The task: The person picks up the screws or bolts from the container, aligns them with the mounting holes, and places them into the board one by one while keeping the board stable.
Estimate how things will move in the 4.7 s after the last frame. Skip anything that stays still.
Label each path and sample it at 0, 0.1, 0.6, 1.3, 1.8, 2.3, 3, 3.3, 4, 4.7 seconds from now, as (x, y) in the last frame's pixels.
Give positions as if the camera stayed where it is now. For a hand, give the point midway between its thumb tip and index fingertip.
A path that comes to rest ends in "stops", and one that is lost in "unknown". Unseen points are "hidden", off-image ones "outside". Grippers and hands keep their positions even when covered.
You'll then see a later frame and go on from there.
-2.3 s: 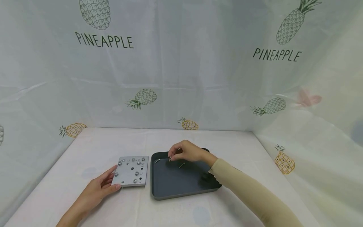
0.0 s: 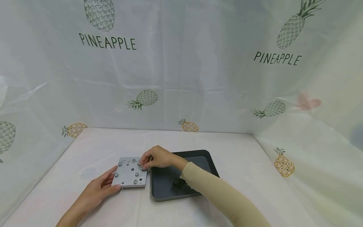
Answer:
right hand: (141, 170) (141, 170) (141, 171) (155, 164) (181, 161) (185, 166) stops

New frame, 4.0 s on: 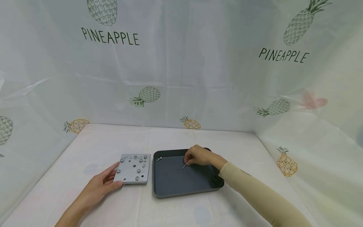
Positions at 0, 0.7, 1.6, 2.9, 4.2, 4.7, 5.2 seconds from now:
small silver bolt: (185, 165) (183, 163) (177, 158) (157, 158) (142, 174) stops
right hand: (187, 166) (185, 164) (178, 158) (158, 158) (141, 175) stops

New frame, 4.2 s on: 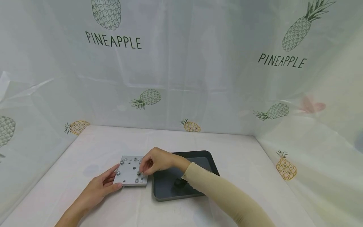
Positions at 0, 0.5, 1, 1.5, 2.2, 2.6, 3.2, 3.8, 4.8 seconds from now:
right hand: (141, 177) (141, 180) (142, 179) (160, 162) (161, 166) (164, 166) (164, 167) (163, 167) (166, 165)

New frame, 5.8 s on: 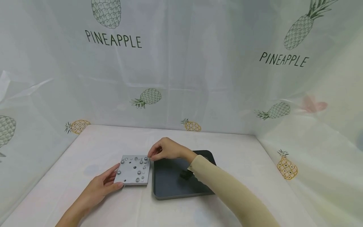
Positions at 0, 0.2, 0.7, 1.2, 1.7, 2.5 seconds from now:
small silver bolt: (149, 160) (143, 159) (134, 158) (130, 160) stops
right hand: (149, 161) (143, 160) (133, 158) (129, 160) (128, 162) (128, 164)

